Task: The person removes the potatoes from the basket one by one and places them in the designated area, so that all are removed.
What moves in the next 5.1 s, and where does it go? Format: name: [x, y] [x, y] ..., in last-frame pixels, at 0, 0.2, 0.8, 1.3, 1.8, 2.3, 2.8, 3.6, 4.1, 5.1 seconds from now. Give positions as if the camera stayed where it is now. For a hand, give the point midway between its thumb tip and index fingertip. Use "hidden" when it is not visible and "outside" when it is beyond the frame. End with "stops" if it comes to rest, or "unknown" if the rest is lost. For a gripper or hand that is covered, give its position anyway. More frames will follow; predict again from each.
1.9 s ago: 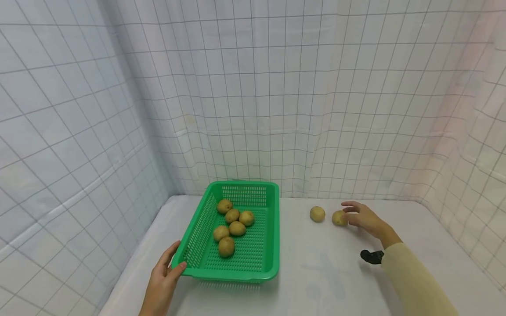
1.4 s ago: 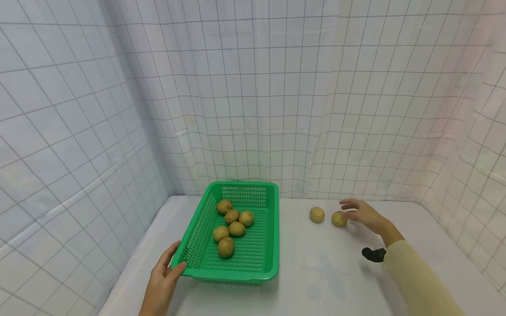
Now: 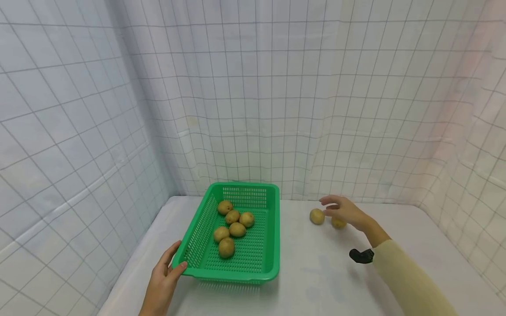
right hand: [313, 207] [308, 206] [295, 205] [285, 205] [274, 204] [259, 208] [247, 210] [223, 215] [212, 222] [213, 241]

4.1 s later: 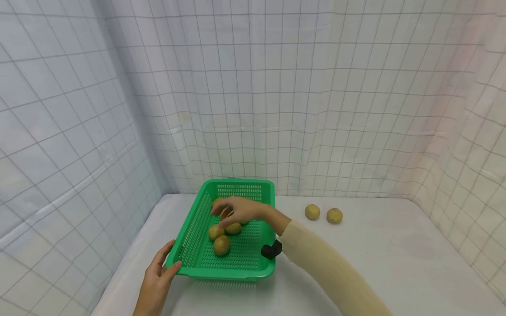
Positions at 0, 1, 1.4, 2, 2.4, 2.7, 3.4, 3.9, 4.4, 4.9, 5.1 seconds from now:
brown oval potato: [221, 246] [221, 246] [223, 246] [226, 245] [226, 243] [225, 239] [227, 230] [228, 227] [231, 224] [240, 221] [244, 220]
right hand: [207, 221] [207, 240] [211, 248] [215, 250] [215, 248] [213, 243] [215, 233] [216, 229] [218, 224] [228, 220] [231, 220]

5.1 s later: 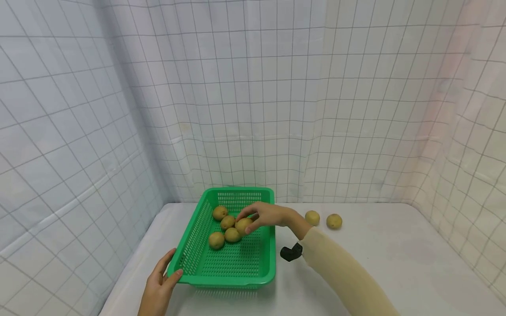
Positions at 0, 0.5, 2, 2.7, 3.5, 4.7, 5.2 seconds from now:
brown oval potato: [244, 226] [250, 224] [275, 216] [290, 214] [307, 213] [337, 212] [351, 217]
right hand: [232, 227] [239, 224] [263, 215] [278, 213] [295, 212] [326, 210] [340, 214]

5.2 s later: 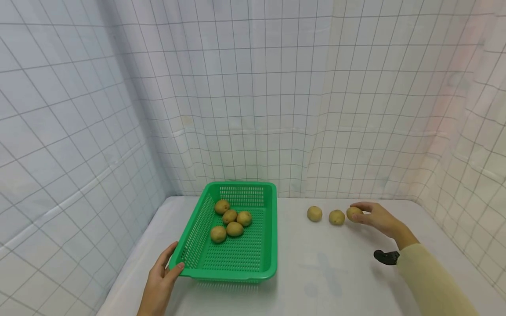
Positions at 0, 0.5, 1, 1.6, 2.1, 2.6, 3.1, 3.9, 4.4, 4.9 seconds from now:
right hand: [343, 211] [349, 216] [345, 216] [346, 214] [349, 212] [349, 207] [334, 202] [322, 204] [314, 206] [307, 208]

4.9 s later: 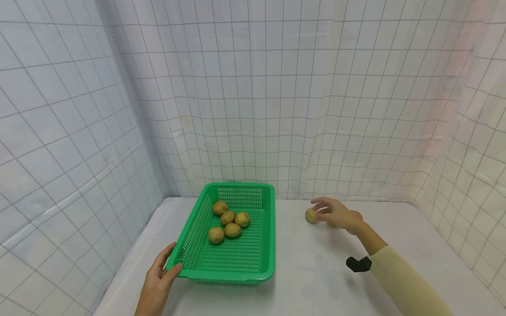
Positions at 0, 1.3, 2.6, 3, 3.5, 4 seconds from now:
right hand: [305, 209] [274, 204] [232, 207] [217, 211] [206, 217] [206, 224]

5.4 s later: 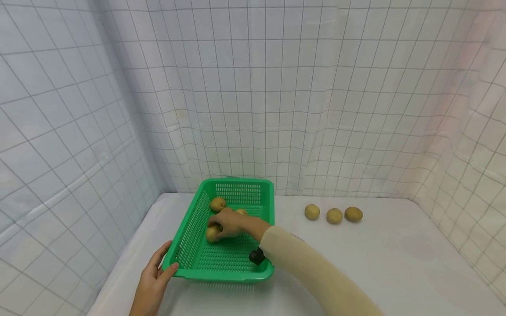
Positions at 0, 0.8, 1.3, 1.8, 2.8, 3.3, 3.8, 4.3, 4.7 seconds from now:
round yellow potato: [213, 233] [209, 220] [208, 219] [216, 213] [239, 205] [254, 201] [265, 198] [277, 197] [286, 198]
right hand: [203, 233] [200, 220] [199, 217] [206, 211] [229, 203] [246, 198] [255, 197] [267, 196] [277, 196]

